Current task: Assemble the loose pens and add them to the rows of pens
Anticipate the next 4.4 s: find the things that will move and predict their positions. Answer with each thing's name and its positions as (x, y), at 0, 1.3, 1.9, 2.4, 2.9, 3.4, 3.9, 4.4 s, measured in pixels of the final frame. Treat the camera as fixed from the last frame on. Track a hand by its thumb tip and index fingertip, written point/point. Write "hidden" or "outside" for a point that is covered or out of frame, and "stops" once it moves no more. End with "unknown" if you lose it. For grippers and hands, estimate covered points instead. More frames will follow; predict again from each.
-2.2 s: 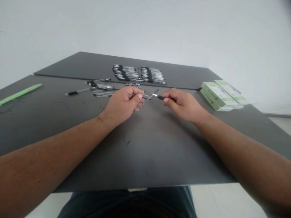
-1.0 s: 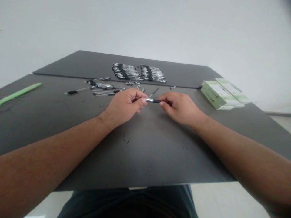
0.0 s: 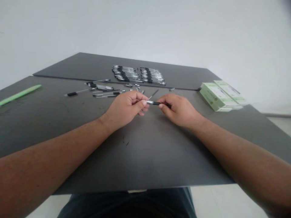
clear pen with black grip: (159, 104) (135, 81) (133, 79) hidden hidden hidden hidden hidden
clear pen barrel with black grip: (107, 94) (107, 94) (107, 94) (107, 94) (107, 94) (107, 94) (115, 94) (116, 94)
left hand: (148, 103)/(148, 102) (150, 111)/(151, 115) (150, 111)/(152, 115) (150, 112)/(152, 115) (150, 114)/(153, 116) (140, 104)/(144, 105) (111, 94)/(116, 92) (112, 93)/(117, 92)
right hand: (161, 106)/(157, 105) (136, 83)/(135, 82) (134, 81)/(133, 80) (136, 79)/(135, 78) (169, 99)/(167, 99) (173, 101)/(171, 99) (172, 102)/(169, 100) (171, 103)/(168, 102)

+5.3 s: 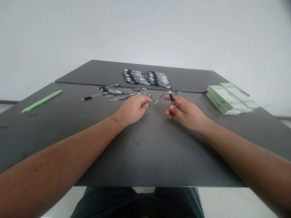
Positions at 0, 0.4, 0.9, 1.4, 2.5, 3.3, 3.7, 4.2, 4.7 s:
clear pen barrel with black grip: (173, 101) (172, 101) (171, 104) (172, 104) (170, 108) stops
thin black ink refill: (150, 106) (149, 107) (149, 104) (149, 99) (148, 94) stops
left hand: (147, 106)/(152, 104) (143, 106)/(151, 105) (147, 115)/(147, 117) (151, 101)/(155, 99) (138, 79)/(135, 85) (138, 80)/(136, 85) (139, 80)/(135, 86) stops
right hand: (169, 107)/(161, 99) (170, 108)/(162, 100) (169, 110)/(161, 102) (169, 107)/(162, 105) (170, 110)/(167, 111) stops

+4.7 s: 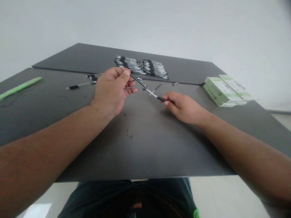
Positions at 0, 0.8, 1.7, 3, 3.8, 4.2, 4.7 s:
clear pen barrel with black grip: (165, 101) (163, 102) (165, 100) (168, 94) (165, 99) (164, 102) (163, 103)
thin black ink refill: (142, 85) (154, 97) (156, 95) (159, 86) (155, 96) hidden hidden
small silver pen tip: hidden hidden hidden hidden (148, 95) (151, 99) (152, 101)
left hand: (134, 67)/(128, 75) (151, 98)/(152, 96) (146, 96)/(144, 94) (145, 90)/(143, 90) (147, 96)/(146, 97) (148, 99)/(148, 100) (148, 101)/(148, 102)
right hand: (166, 103)/(161, 104) (163, 104)/(159, 105) (164, 102)/(161, 104) (168, 96)/(164, 98) (166, 102)/(159, 102) (164, 104)/(158, 103) (164, 105)/(157, 103)

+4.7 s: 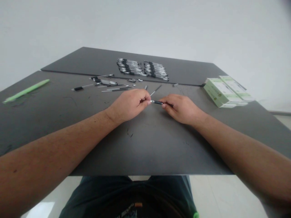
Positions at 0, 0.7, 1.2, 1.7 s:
right hand: (163, 105)/(157, 104) (162, 106)/(161, 107) stops

